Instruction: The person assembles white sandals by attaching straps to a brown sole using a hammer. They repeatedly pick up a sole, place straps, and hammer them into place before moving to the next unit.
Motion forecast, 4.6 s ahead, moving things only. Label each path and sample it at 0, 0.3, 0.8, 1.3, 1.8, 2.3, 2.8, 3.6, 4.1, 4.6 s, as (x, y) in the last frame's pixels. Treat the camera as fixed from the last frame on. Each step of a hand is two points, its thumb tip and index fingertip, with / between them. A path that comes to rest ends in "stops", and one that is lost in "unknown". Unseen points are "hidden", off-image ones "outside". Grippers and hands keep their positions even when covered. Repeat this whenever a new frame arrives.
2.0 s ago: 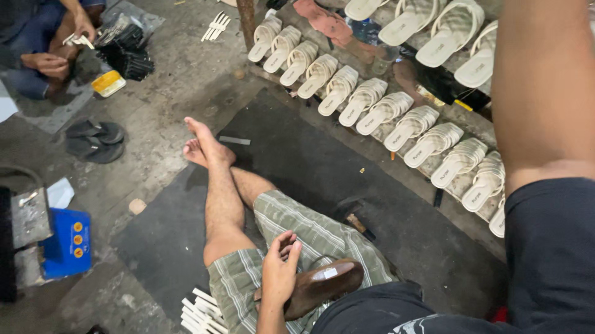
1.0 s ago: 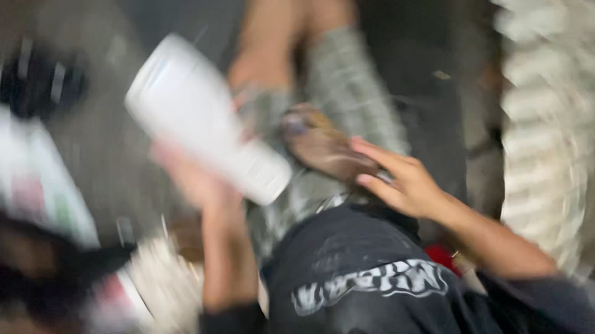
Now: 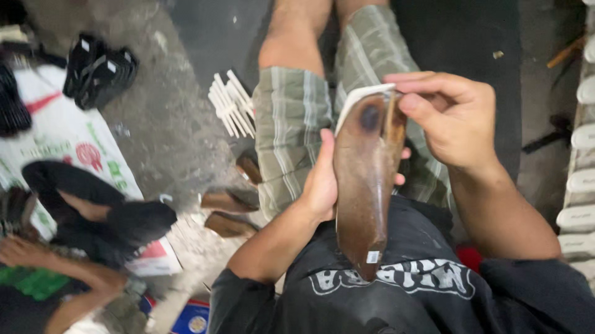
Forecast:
brown wooden shoe last: (368, 176) (359, 186) (371, 165) (355, 147) (333, 171) (344, 185) (337, 185) (348, 172) (347, 163) (353, 176)
white sandal sole: (351, 107) (340, 128) (354, 154) (342, 135) (312, 142) (328, 178) (321, 172) (313, 121) (317, 107) (330, 111)
white four-strap sandal upper: (237, 102) (237, 102) (237, 102) (231, 119) (244, 46) (326, 87) (324, 92) (386, 54) (393, 112) (467, 85)
white four-strap sandal upper: (227, 109) (227, 109) (227, 109) (224, 128) (254, 57) (329, 63) (330, 22) (224, 70) stops
left hand: (319, 128)/(390, 129) (318, 142)/(384, 140) (248, 97)/(244, 96) (258, 122)/(253, 122) (248, 123)/(243, 103) (246, 77)/(269, 72) (246, 91)/(244, 86) (347, 133)/(338, 107) (342, 132)/(334, 100) (362, 145)/(353, 100)
right hand: (408, 103)/(404, 92) (395, 112)/(395, 108) (400, 92)/(409, 85) (388, 73)/(395, 70) (354, 87)/(353, 54) (343, 89)/(341, 77) (347, 88)/(341, 75) (404, 75)/(405, 64) (405, 118)/(410, 89) (431, 124)/(436, 111)

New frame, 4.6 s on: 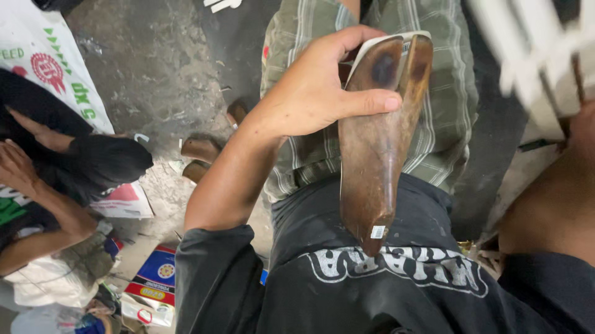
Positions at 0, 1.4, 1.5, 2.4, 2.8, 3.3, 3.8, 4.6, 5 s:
brown wooden shoe last: (379, 144) (412, 126) (417, 123) (406, 132) (406, 123) (418, 127) (432, 151) (413, 143) (403, 140)
white sandal sole: (363, 54) (416, 51) (422, 47) (416, 82) (415, 71) (437, 67) (434, 100) (410, 88) (410, 61)
white four-strap sandal upper: (539, 51) (412, 166) (413, 163) (378, 188) (400, 174) (422, 173) (448, 189) (426, 180) (413, 159)
left hand: (395, 106)/(394, 45) (407, 133)/(416, 63) (405, 134)/(417, 65) (376, 150)/(397, 91) (389, 144)/(410, 79) (411, 143)/(419, 87) (394, 140)/(377, 129) (379, 106)/(383, 102) (372, 107)/(382, 79)
right hand: (476, 95)/(485, 80) (465, 135)/(455, 134) (462, 126)/(458, 124) (441, 124)/(436, 118) (441, 133)/(435, 109) (450, 142)/(445, 88) (472, 141)/(477, 96) (449, 126)/(436, 92) (444, 95)/(429, 64)

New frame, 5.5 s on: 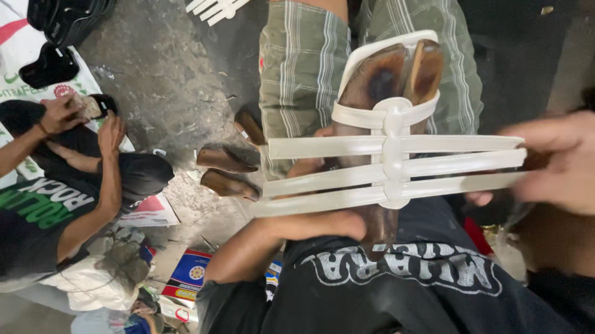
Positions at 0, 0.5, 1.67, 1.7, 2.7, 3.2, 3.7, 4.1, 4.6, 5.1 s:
brown wooden shoe last: (386, 130) (395, 132) (504, 188) (503, 186) (340, 147) (311, 179) (296, 194) (331, 157) (390, 123) (369, 125)
white sandal sole: (372, 50) (376, 58) (483, 137) (483, 137) (324, 61) (298, 134) (298, 166) (347, 93) (383, 51) (366, 50)
white four-strap sandal upper: (395, 153) (404, 157) (531, 169) (534, 172) (339, 145) (289, 194) (304, 234) (323, 192) (396, 163) (370, 167)
left hand: (354, 211)/(346, 136) (366, 200)/(354, 140) (358, 191)/(364, 189) (360, 192)/(369, 184) (342, 197)/(330, 125) (299, 228)/(329, 169) (293, 242)/(330, 168) (322, 244)/(341, 133) (397, 214)/(357, 118) (380, 200)/(349, 107)
right hand: (498, 163)/(468, 158) (437, 194)/(422, 159) (529, 172)/(531, 135) (528, 173)/(531, 137) (379, 179)/(368, 151) (377, 196)/(381, 194) (377, 216)/(371, 202) (368, 175)/(334, 153) (464, 155)/(464, 146) (438, 164)/(433, 155)

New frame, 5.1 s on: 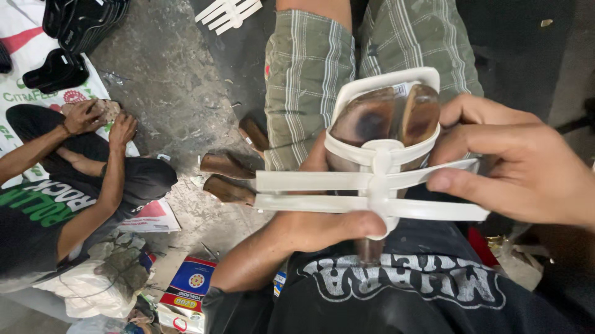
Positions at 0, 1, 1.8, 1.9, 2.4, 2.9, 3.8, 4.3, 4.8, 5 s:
brown wooden shoe last: (381, 148) (341, 167) (382, 167) (404, 150) (424, 193) (429, 214) (441, 205) (441, 220) (394, 144) (373, 143)
white sandal sole: (381, 80) (364, 108) (415, 124) (427, 75) (406, 144) (425, 178) (434, 158) (440, 179) (398, 57) (370, 56)
white four-strap sandal upper: (379, 186) (326, 175) (360, 192) (399, 179) (460, 185) (471, 208) (468, 189) (473, 213) (397, 146) (373, 146)
left hand: (390, 221)/(361, 128) (324, 184)/(345, 138) (365, 203)/(386, 154) (372, 183)/(378, 138) (373, 154)/(368, 154) (407, 173)/(425, 163) (385, 176)/(380, 180) (412, 204)/(461, 174) (399, 204)/(371, 122) (377, 196)/(356, 115)
right hand: (443, 185)/(438, 176) (412, 163)/(401, 159) (423, 201)/(356, 107) (443, 151)/(401, 68) (473, 84)/(468, 78) (529, 128)/(521, 115) (534, 92)/(533, 94) (553, 130)/(536, 122) (483, 101)/(472, 80) (482, 176)/(476, 171)

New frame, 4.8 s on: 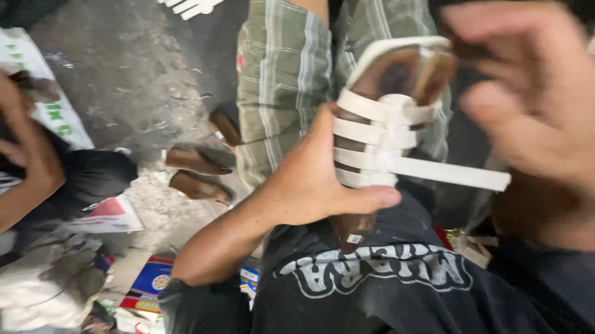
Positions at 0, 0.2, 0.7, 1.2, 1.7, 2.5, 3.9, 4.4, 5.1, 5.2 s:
brown wooden shoe last: (383, 139) (362, 139) (337, 159) (342, 200) (389, 54) (355, 21) (385, 59) hidden hidden hidden
white sandal sole: (386, 48) (357, 47) (350, 91) (361, 183) (419, 70) (390, 32) (398, 30) (396, 26) (403, 27) (402, 21)
white four-strap sandal upper: (386, 141) (360, 141) (327, 164) (344, 239) (413, 28) (397, 21) (409, 30) (401, 24) (411, 24) (412, 21)
wooden-handled hammer: (468, 72) (468, 72) (468, 72) (468, 72) (468, 72) hidden (500, 113) (437, 75) (456, 98) (467, 108)
left hand: (391, 200)/(358, 117) (369, 193)/(342, 109) (316, 204)/(329, 126) (322, 265)/(373, 170) (369, 189)/(325, 88) (321, 43)/(301, 18) (343, 12)/outside (343, 7)/outside (346, 7)/outside (346, 8)/outside
right hand: (472, 93)/(460, 72) (466, 170)/(460, 164) (379, 166)/(379, 168) (394, 204)/(348, 171) (432, 86)/(401, 40) outside (492, 126)/(454, 109) (442, 111)/(418, 124) (440, 115)/(412, 106) (449, 123)/(419, 114)

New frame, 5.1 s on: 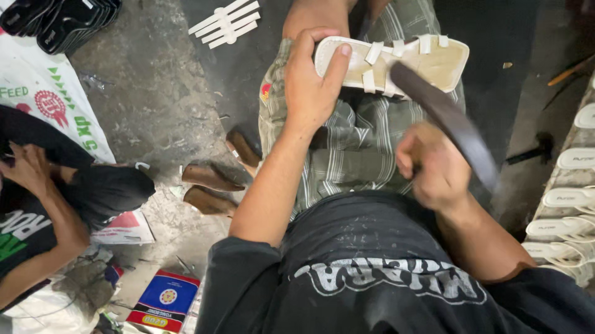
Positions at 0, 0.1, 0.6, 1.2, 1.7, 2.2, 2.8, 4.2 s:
wooden-handled hammer: (439, 130) (447, 140) (418, 91) (495, 102) (493, 83) outside (536, 76) (467, 112)
left hand: (342, 46)/(331, 32) (342, 47)/(331, 33) (344, 52)/(334, 40) (339, 49)/(328, 37) (341, 48)/(330, 35) (338, 47)/(328, 36) (335, 33)/(325, 21) (340, 31)/(327, 18)
right hand: (425, 144)/(401, 134) (431, 153)/(407, 142) (427, 114)/(410, 134) (516, 104)/(467, 113) (510, 96)/(470, 120) (581, 85)/(513, 93) (542, 104)/(491, 122) (479, 139)/(444, 149)

